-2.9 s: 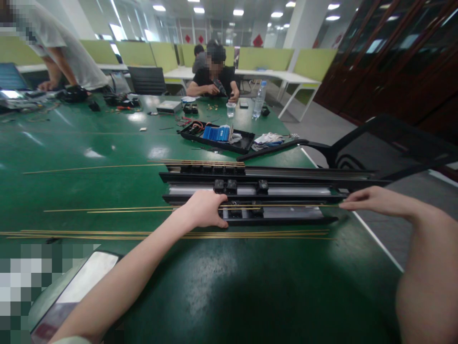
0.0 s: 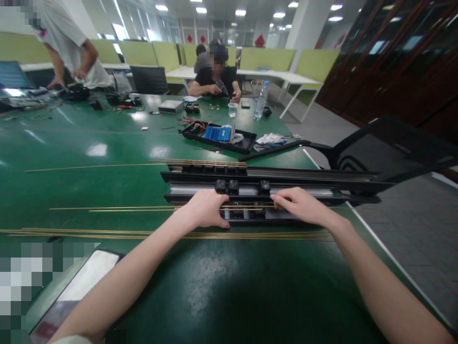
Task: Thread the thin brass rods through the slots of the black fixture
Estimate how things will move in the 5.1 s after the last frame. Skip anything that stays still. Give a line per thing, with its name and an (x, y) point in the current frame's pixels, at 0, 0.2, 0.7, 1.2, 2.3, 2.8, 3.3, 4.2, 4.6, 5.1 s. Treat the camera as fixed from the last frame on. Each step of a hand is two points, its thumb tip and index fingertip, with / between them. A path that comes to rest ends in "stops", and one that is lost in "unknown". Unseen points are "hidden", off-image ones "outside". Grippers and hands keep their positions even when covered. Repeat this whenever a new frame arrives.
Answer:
right hand: (271, 196)/(279, 210) (263, 200)/(276, 214) (259, 199)/(269, 214) (260, 200)/(269, 214) (264, 204)/(271, 216) (272, 206)/(272, 210) (276, 208)/(276, 209) stops

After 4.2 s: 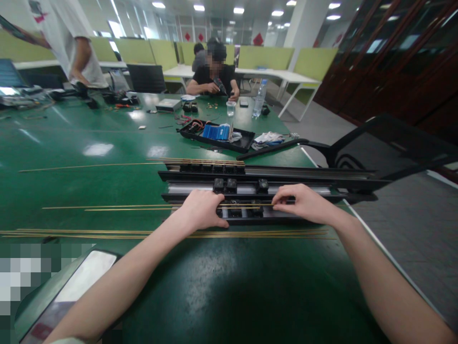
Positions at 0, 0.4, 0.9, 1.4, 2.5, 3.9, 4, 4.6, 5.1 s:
right hand: (275, 207)/(275, 208) (275, 207)/(275, 208) (275, 207)/(276, 207) (276, 207)/(276, 208) (277, 207)/(280, 208) (300, 209)/(303, 209) (303, 209)/(306, 209) (329, 206)/(327, 208) (333, 194)/(334, 197)

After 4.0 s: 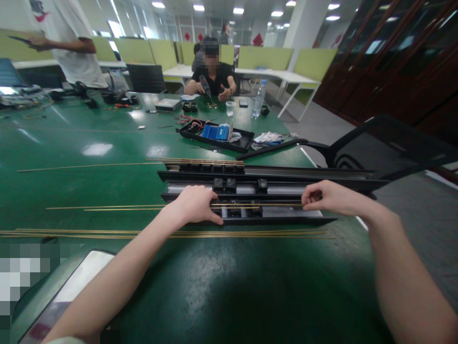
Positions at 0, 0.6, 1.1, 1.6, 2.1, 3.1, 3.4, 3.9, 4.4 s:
right hand: (302, 209)/(305, 208) (328, 206)/(326, 208) (332, 194)/(333, 197) (266, 203)/(260, 202) (264, 205)/(258, 205) (266, 204)/(262, 206) (267, 204)/(265, 206) (274, 206)/(272, 208) (281, 205)/(282, 207)

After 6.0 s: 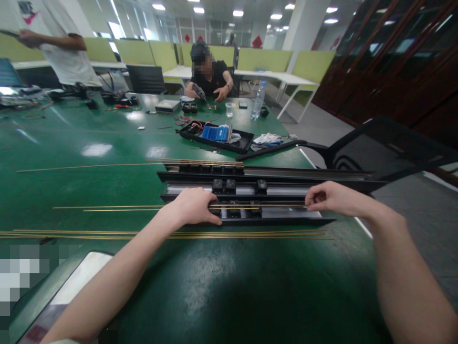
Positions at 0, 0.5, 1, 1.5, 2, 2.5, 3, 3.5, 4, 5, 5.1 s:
right hand: (306, 209)/(308, 209) (317, 208)/(317, 209) unknown

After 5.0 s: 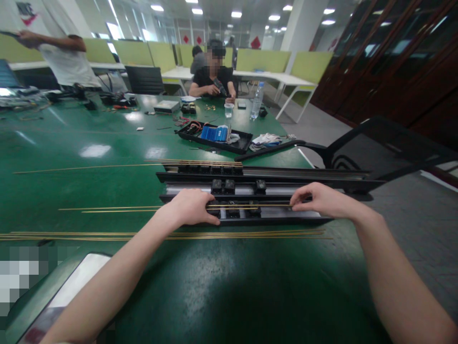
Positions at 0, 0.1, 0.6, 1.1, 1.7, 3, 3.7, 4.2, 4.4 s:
left hand: (221, 222)/(214, 203) (222, 222)/(214, 203) (222, 222)/(214, 202) (221, 222)/(213, 203) (221, 222)/(213, 203) (222, 221)/(216, 202) (211, 217)/(215, 199) (208, 214)/(216, 200) (208, 207)/(214, 204)
right hand: (292, 209)/(292, 209) (295, 208)/(295, 210) (303, 209)/(302, 210) (312, 208)/(311, 210) (321, 207)/(320, 209) (302, 196)/(300, 196) (300, 197)/(297, 198) stops

